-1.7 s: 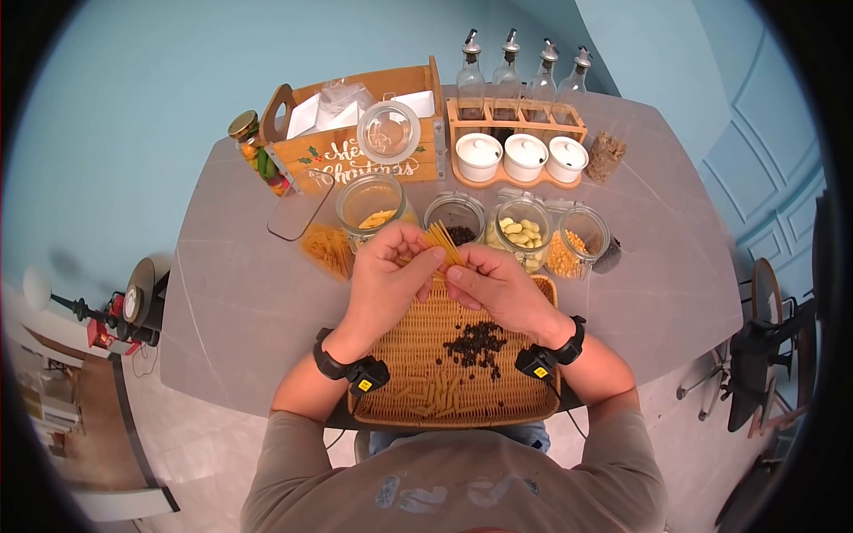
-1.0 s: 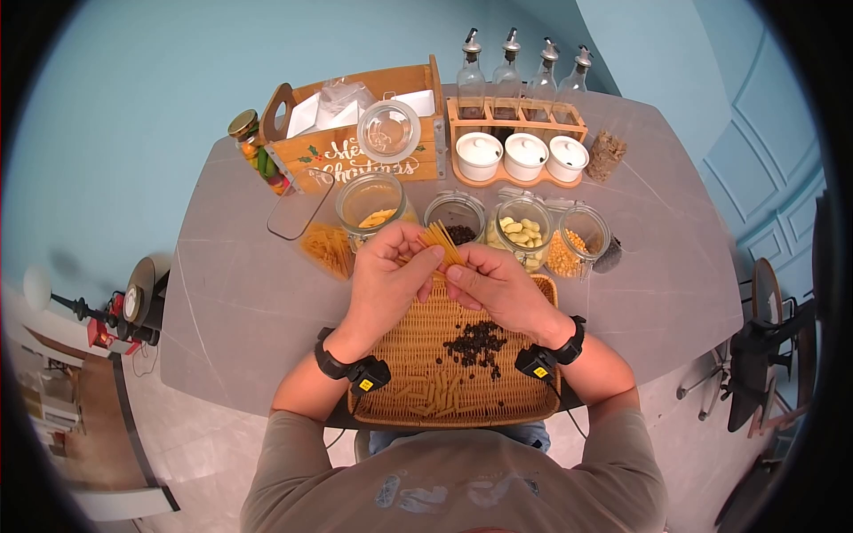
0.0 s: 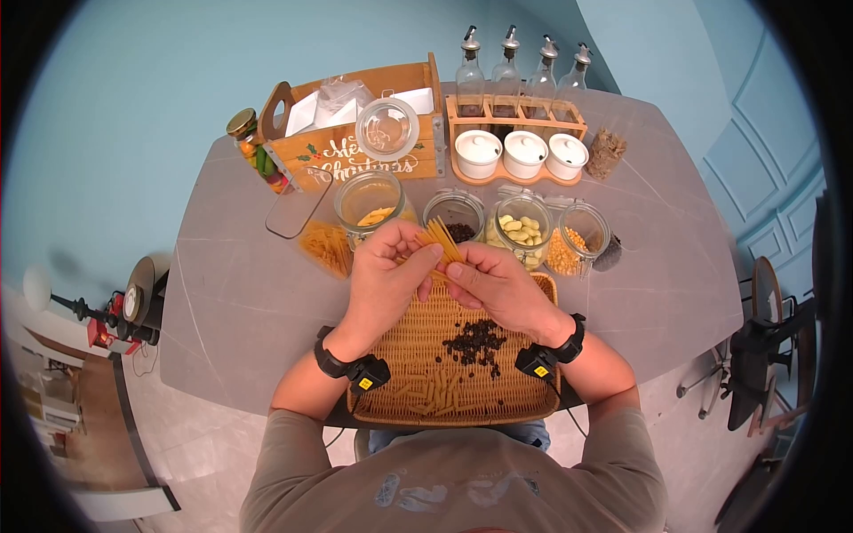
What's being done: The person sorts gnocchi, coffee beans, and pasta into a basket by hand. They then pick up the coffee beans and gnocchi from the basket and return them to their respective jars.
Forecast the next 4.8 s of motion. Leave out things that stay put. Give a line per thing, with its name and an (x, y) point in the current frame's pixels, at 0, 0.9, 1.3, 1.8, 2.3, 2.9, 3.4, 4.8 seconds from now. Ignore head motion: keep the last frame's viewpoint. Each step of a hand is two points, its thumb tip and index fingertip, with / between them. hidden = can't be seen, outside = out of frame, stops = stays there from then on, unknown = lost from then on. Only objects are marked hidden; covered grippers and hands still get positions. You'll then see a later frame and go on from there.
bundle of dry spaghetti: (444, 244) (446, 243) (444, 245) (443, 248) (442, 248) (443, 249) (442, 250) (438, 274)
right hand: (448, 265)/(435, 273) (450, 265)/(436, 267) (447, 268)/(437, 275) (448, 268)/(438, 277) (449, 267)/(438, 277) (447, 267)/(435, 277) (447, 266)/(435, 275) (443, 283)/(444, 297)

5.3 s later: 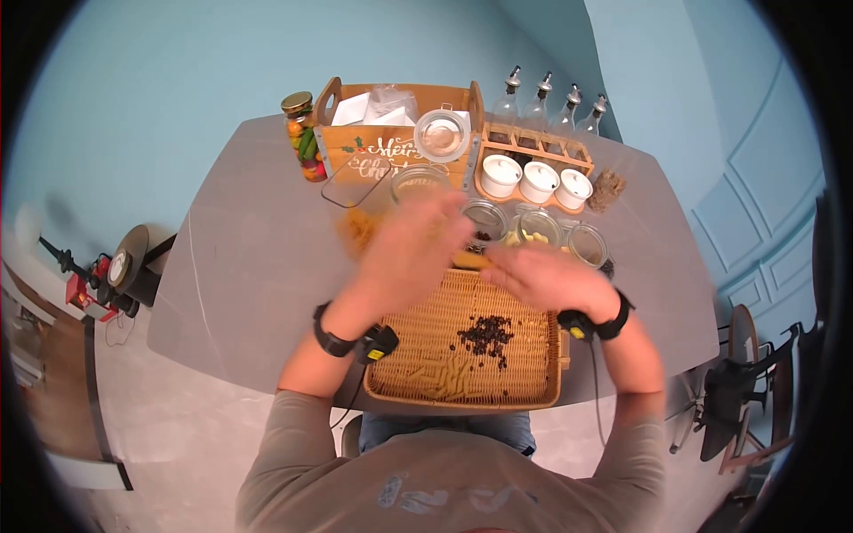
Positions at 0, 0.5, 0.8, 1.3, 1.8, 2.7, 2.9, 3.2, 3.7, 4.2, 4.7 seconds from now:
bundle of dry spaghetti: (471, 261) (358, 176) hidden hidden hidden hidden hidden hidden hidden hidden hidden
handful of penne pasta: hidden hidden hidden (437, 371) (437, 371) (437, 371) (437, 371) (484, 322) hidden hidden hidden
left hand: (460, 220)/(458, 210) (226, 182)/(259, 178) (284, 179)/(295, 178) (455, 287)/(442, 282) (422, 308)/(406, 305) stops
right hand: (485, 277)/(492, 264) (388, 166)/(388, 165) (402, 167)/(399, 165) (539, 337)/(534, 329) (525, 366)/(519, 355) (457, 368)/(449, 361) (463, 365)/(451, 353) (477, 335)/(466, 332) (449, 362)/(451, 356) (428, 369)/(431, 359) (418, 373)/(418, 368)

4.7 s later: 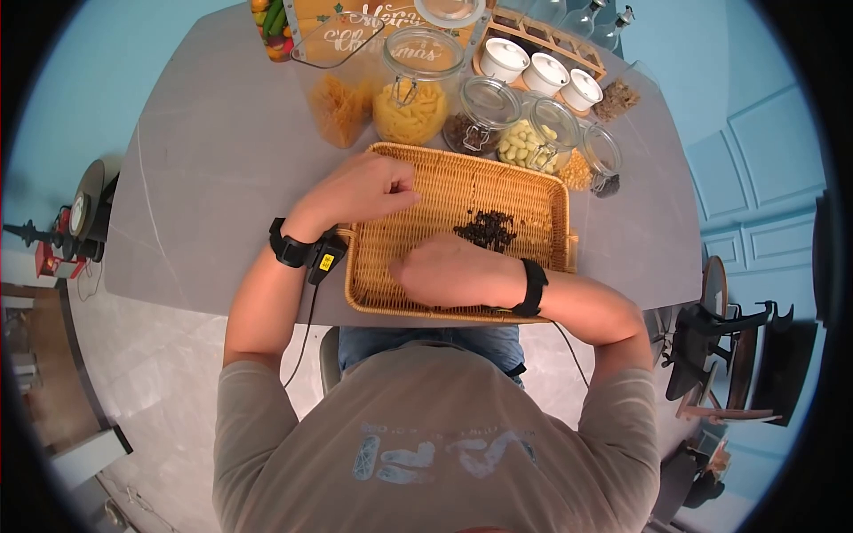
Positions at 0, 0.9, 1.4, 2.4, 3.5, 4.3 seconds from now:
handful of penne pasta: hidden (448, 209) (447, 200) (440, 39) hidden hidden
handful of penne pasta: hidden (437, 286) (437, 286) (437, 286) hidden (422, 241)
right hand: (411, 280)/(410, 272) (456, 191)/(440, 203) (450, 179)/(444, 189) (420, 25)/(436, 45) (439, 282)/(429, 268) (430, 255)/(427, 258)

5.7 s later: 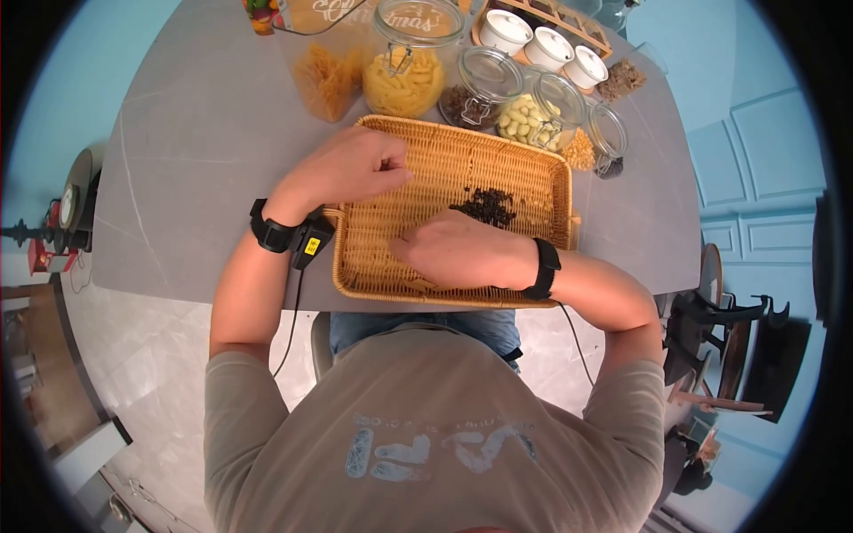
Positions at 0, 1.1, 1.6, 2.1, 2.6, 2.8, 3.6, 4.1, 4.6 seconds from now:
handful of penne pasta: hidden (436, 244) (428, 230) (422, 217) (428, 216) (419, 169) hidden hidden hidden
right hand: (419, 264)/(419, 254) (427, 255)/(431, 253) (445, 252)/(442, 245) (450, 236)/(443, 227) (445, 236)/(446, 226) (441, 198)/(443, 187) (472, 219)/(456, 207) (468, 265)/(463, 258) (467, 259)/(464, 250)

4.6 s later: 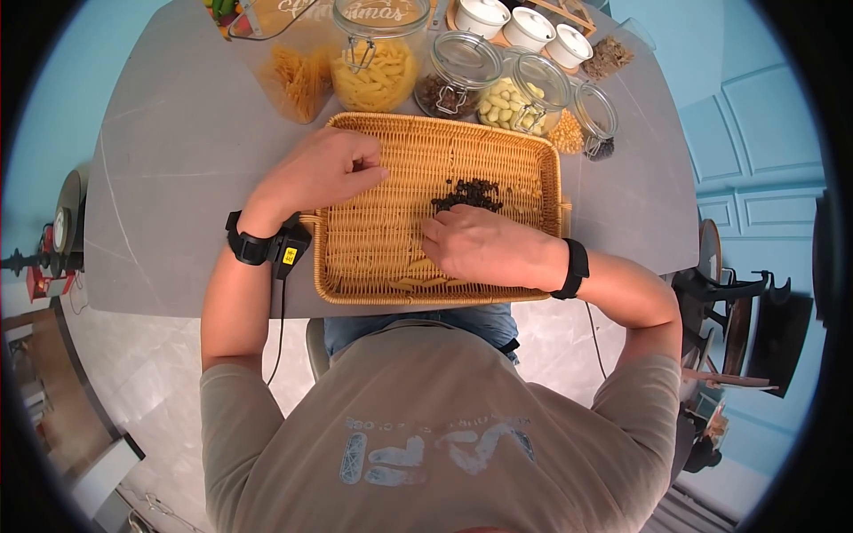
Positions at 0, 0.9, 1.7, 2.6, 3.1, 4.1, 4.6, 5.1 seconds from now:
right hand: (452, 256)/(448, 247) (446, 278)/(443, 271) (449, 269)/(449, 261) (443, 277)/(454, 270) outside (420, 278)/(430, 269) (429, 260)/(435, 253) (371, 26)/(389, 18)

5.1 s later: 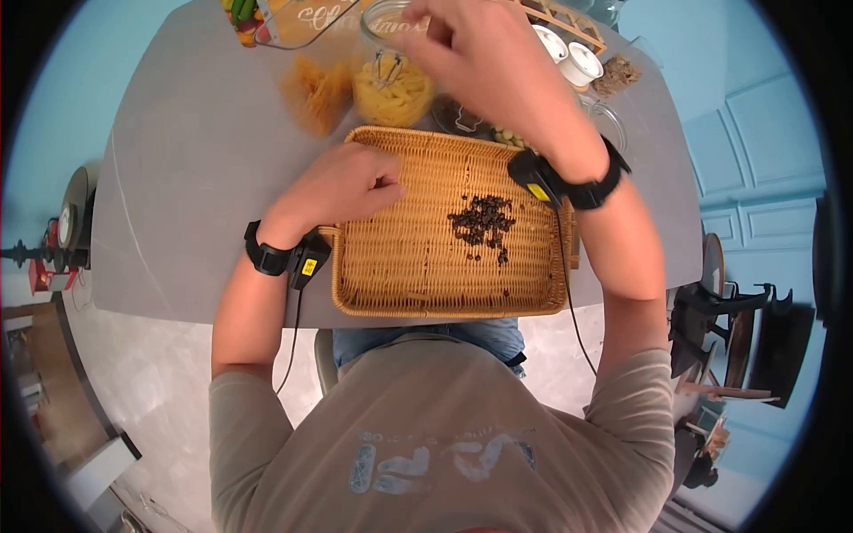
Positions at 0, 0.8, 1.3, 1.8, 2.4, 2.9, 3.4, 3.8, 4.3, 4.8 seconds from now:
right hand: (406, 44)/(421, 36) (410, 64)/(431, 52) (516, 129)/(529, 126) (547, 205)/(545, 208) (568, 188)/(562, 192) (562, 211)/(559, 201) (542, 209)/(536, 204) (559, 189)/(558, 184) (603, 160)/(604, 154) (541, 224)/(538, 220)

